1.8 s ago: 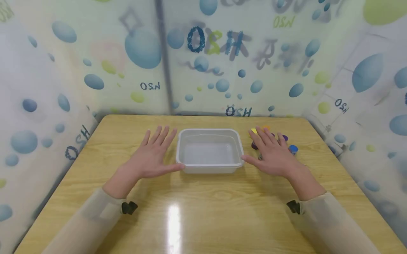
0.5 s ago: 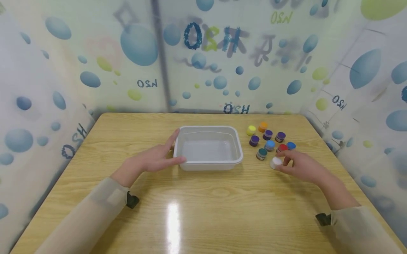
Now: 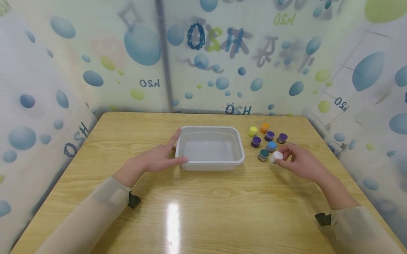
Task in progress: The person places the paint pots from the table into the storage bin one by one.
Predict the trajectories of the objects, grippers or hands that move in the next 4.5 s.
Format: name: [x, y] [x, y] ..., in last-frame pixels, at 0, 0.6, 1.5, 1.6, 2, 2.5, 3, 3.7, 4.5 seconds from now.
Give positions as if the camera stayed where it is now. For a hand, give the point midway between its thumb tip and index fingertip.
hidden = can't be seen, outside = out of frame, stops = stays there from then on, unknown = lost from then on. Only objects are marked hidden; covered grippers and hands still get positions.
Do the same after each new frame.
white paint pot: [277, 157] [243, 133] [194, 135] [192, 136] [191, 141] stops
right hand: [273, 158] [240, 134] [191, 136] [189, 136] [187, 141] [186, 142] [185, 140] [209, 137] [246, 149]

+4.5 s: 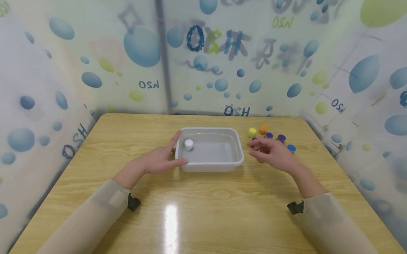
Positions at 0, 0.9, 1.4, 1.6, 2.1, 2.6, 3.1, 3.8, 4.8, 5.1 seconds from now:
dark teal paint pot: [262, 156] [262, 156] [261, 155] [261, 154] [252, 144] [229, 137] [203, 138] [190, 145] [188, 152] [188, 152]
right hand: [246, 151] [259, 155] [257, 156] [257, 154] [250, 145] [227, 139] [199, 140] [186, 146] [186, 152] [186, 153]

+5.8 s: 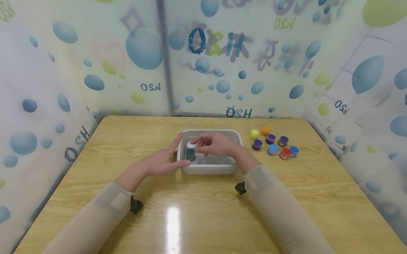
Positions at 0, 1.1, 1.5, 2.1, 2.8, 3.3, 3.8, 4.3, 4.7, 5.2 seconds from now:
blue paint pot: [294, 152] [294, 152] [294, 152] [294, 152] [294, 144] [268, 142] [237, 142] [209, 147] [195, 147] [193, 157]
right hand: [190, 148] [275, 149] [287, 151] [290, 150] [290, 144] [264, 143] [234, 143] [206, 148] [191, 148] [189, 158]

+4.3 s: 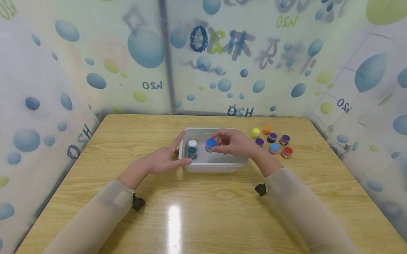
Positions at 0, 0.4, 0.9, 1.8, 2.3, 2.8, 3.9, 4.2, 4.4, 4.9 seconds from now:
blue paint pot: [211, 145] [197, 146] [195, 156] [193, 158] stops
right hand: [207, 146] [193, 147] [191, 156] [192, 158] [192, 154] [212, 146] [287, 149] [286, 150] [285, 151] [281, 146]

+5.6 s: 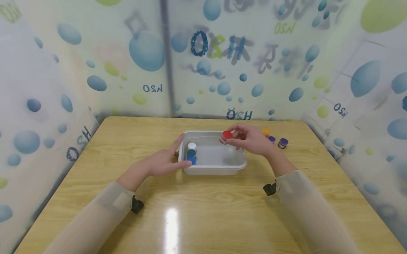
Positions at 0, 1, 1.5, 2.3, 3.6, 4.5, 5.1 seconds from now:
red paint pot: [226, 137] [201, 144] [203, 147] stops
right hand: [224, 137] [198, 145] [199, 148] [198, 148] [251, 137] [272, 150] [269, 151]

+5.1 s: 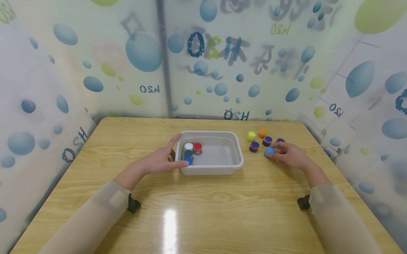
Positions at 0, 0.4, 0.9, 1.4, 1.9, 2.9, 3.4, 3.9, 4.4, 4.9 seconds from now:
light blue paint pot: [269, 152] [266, 145] [245, 143] [218, 145] [201, 145] [199, 155] stops
right hand: [266, 152] [262, 147] [242, 144] [215, 146] [197, 145] [195, 155] [194, 155] [194, 155] [194, 143] [212, 139]

